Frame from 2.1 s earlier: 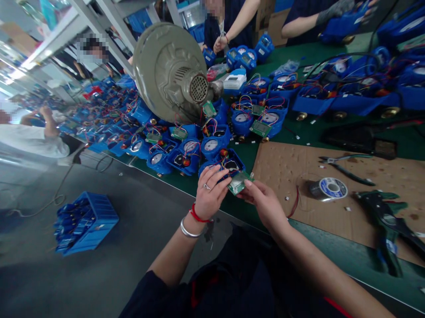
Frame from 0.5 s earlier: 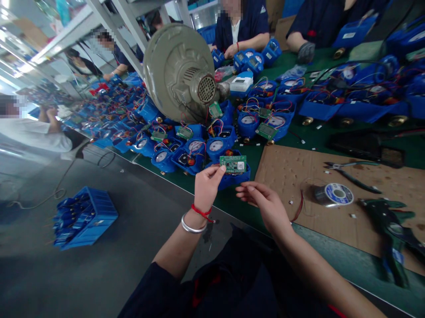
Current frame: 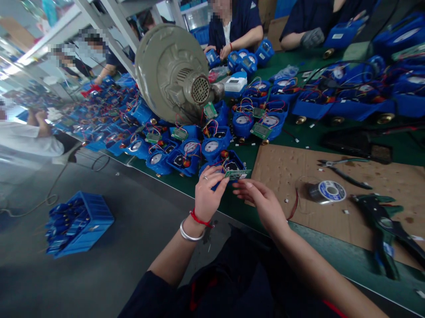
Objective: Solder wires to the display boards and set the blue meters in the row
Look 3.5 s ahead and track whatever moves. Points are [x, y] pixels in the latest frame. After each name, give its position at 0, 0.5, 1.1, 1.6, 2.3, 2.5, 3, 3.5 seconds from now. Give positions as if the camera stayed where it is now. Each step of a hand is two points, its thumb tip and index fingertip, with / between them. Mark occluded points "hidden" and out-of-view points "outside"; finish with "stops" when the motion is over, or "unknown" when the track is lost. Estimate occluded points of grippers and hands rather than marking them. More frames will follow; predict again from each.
green display circuit board: [238, 175] [240, 181] stops
left hand: [228, 179]/[229, 178] [228, 186]/[234, 181] [227, 189]/[234, 182] [230, 191]/[237, 182] [227, 187]/[231, 180] [226, 185]/[230, 181] [209, 175]/[210, 167] [205, 174]/[204, 166]

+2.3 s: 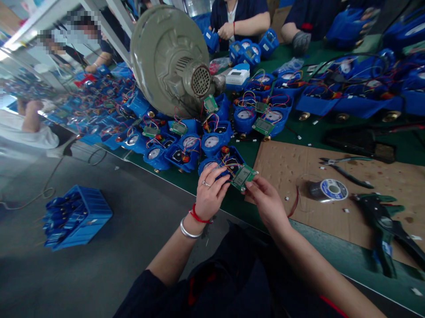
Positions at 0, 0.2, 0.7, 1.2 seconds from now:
left hand: [228, 185]/[231, 177] [227, 182]/[231, 178] [209, 171]/[210, 163] [205, 170]/[204, 162]

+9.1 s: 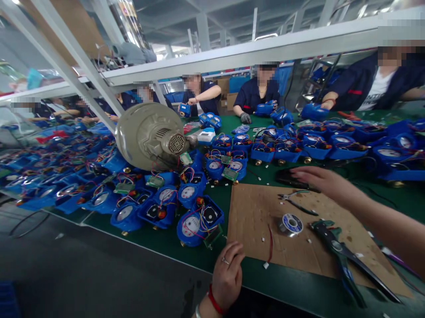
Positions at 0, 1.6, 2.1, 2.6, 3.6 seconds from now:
left hand: [234, 264]/[246, 256] [233, 265]/[244, 259] [203, 207]/[214, 204] unknown
right hand: [301, 174]/[298, 172] [247, 175]/[247, 175] [244, 166]/[245, 168] [244, 167]/[246, 170] [243, 168]/[243, 167]

